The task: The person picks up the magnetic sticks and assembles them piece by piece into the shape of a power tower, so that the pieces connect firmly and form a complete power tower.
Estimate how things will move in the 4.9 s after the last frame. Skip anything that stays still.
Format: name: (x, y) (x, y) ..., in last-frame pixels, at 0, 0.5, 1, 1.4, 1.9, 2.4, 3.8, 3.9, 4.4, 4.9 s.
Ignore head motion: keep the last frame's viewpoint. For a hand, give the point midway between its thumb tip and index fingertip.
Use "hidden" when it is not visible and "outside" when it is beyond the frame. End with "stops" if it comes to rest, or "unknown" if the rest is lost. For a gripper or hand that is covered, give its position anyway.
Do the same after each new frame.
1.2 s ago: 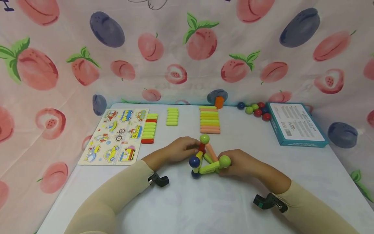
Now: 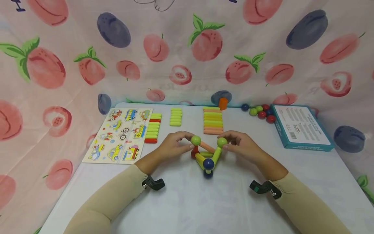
long pink magnetic stick: (207, 148) (207, 147) (207, 147) (207, 147) (207, 148) (209, 151) (209, 152) (209, 152) (209, 152) (206, 155)
short green magnetic stick: (175, 124) (177, 124) (176, 128) (177, 130) (184, 139) (193, 150) (210, 143) (209, 144) (208, 145) (204, 147)
left hand: (196, 143) (177, 126) (177, 127) (179, 131) (195, 146) (196, 150) (210, 145) (210, 146) (207, 141) (209, 146)
right hand: (221, 142) (227, 147) (227, 147) (229, 154) (212, 176) (224, 175) (222, 138) (222, 137) (228, 168) (223, 170)

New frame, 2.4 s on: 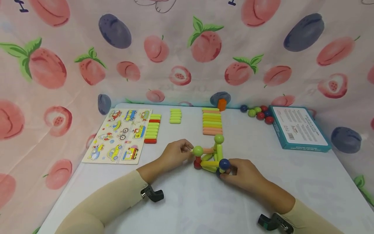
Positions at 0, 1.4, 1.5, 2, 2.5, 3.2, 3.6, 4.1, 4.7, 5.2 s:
long pink magnetic stick: (208, 151) (208, 152) (208, 152) (208, 152) (205, 155) (212, 174) stops
short green magnetic stick: (192, 150) (209, 143) (208, 145) (207, 145) (203, 148) (215, 166) stops
short green magnetic stick: (175, 122) (175, 122) (175, 122) (175, 122) (175, 122) (175, 122) (175, 122) (177, 122) (193, 144) (202, 156)
left hand: (195, 150) (209, 145) (209, 146) (206, 141) (208, 146) (202, 177) (194, 156) (177, 120) (193, 144) (201, 156)
right hand: (223, 175) (221, 138) (220, 138) (227, 168) (222, 170) (209, 154) (220, 153) (228, 168) (223, 171) (222, 170)

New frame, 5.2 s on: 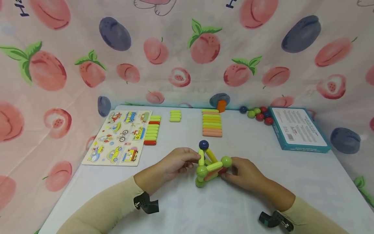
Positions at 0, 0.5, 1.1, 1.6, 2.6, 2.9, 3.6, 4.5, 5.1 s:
long pink magnetic stick: (212, 175) (212, 175) (212, 175) (214, 176) (210, 152) stops
short green magnetic stick: (214, 166) (214, 166) (215, 167) (216, 167) (214, 149) stops
short green magnetic stick: (202, 157) (203, 158) (202, 158) (203, 160) (209, 160) (214, 159) stops
short green magnetic stick: (175, 120) (175, 120) (175, 120) (175, 120) (175, 120) (175, 120) (177, 121) (202, 152) (202, 152)
left hand: (201, 157) (202, 154) (203, 143) (198, 155) (194, 173) unknown
right hand: (222, 171) (222, 171) (222, 171) (224, 183) (222, 168) (226, 163) stops

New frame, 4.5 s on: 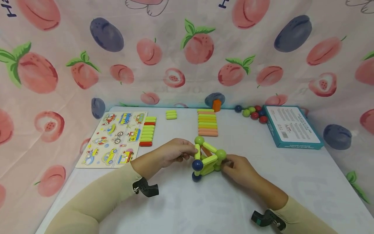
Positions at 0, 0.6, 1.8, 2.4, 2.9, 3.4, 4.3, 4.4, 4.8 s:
magnetic stick-and-ball tower: (206, 160) (206, 160) (202, 164) (205, 160) (204, 152) stops
short green magnetic stick: (210, 148) (210, 148) (203, 151) (204, 146) (198, 143) stops
short green magnetic stick: (209, 159) (209, 160) (209, 162) (212, 155) (210, 143) stops
short green magnetic stick: (198, 152) (198, 152) (196, 160) (199, 156) (204, 153) stops
short green magnetic stick: (171, 118) (171, 118) (171, 118) (171, 118) (171, 118) (173, 117) (194, 146) (194, 148) (194, 149)
left hand: (198, 152) (198, 136) (192, 148) (192, 147) (193, 153) (177, 122) (194, 147) (195, 150) (196, 152)
right hand: (222, 162) (222, 162) (219, 174) (209, 180) (218, 165) stops

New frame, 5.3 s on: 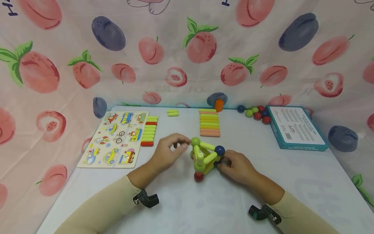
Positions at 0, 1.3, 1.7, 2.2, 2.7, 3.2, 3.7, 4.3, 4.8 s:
long pink magnetic stick: hidden hidden hidden (196, 163) (200, 164) (204, 166) stops
short green magnetic stick: (196, 150) (196, 151) (196, 151) (196, 155) (202, 157) (205, 158) stops
short green magnetic stick: (207, 146) (207, 146) (207, 146) (204, 147) (196, 147) stops
short green magnetic stick: (210, 157) (210, 157) (210, 157) (211, 157) (209, 148) stops
short green magnetic stick: (200, 158) (200, 158) (200, 159) (203, 161) (217, 152) (221, 151) stops
short green magnetic stick: (173, 114) (195, 134) (195, 133) (191, 137) (186, 149) (189, 153) stops
short green magnetic stick: (173, 111) (173, 111) (173, 111) (173, 111) (173, 111) (173, 111) (175, 111) (196, 113) (203, 130)
left hand: (191, 142) (196, 134) (197, 135) (193, 144) (189, 155) (184, 146) (175, 113) (197, 115) (204, 131)
right hand: (219, 163) (218, 163) (218, 163) (212, 176) (219, 163) (223, 160) stops

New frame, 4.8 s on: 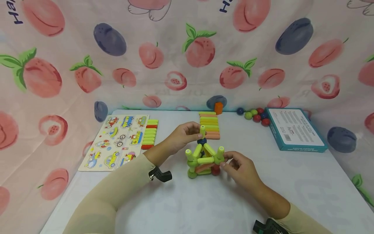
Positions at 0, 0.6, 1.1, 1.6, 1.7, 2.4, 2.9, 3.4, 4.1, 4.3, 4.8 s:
short green magnetic stick: (205, 160) (208, 159) (217, 156) (219, 157) (219, 157) (218, 156) (218, 157) (218, 157) (212, 150) stops
short green magnetic stick: (198, 150) (198, 151) (203, 157) (206, 161) (206, 161) (206, 161) (205, 161) (206, 161) (212, 161) (217, 160) (218, 161)
short green magnetic stick: (220, 152) (222, 149) (222, 139) (222, 139) (222, 139) (222, 140) (221, 140) (221, 141) (201, 139) (198, 143) (197, 144)
short green magnetic stick: (189, 155) (193, 157) (212, 166) (218, 169) (218, 169) (218, 169) (218, 168) (218, 168) (228, 150) (227, 145) (227, 144)
short green magnetic stick: (203, 132) (201, 132) (193, 140) (194, 145) (194, 145) (197, 145) (197, 145) (197, 145) (200, 160) (210, 164) (211, 165)
red magnetic ball: (265, 122) (265, 122) (265, 122) (265, 122) (262, 122) (228, 116) (222, 131) (222, 132) (201, 130) (199, 134) (199, 136)
left hand: (204, 133) (201, 139) (196, 148) (197, 152) (197, 152) (198, 148) (198, 148) (196, 151) (199, 168) (204, 171) (193, 144)
right hand: (221, 160) (221, 157) (223, 146) (242, 127) (251, 122) (230, 114) (221, 129) (237, 152) (227, 154) (226, 148) (253, 118)

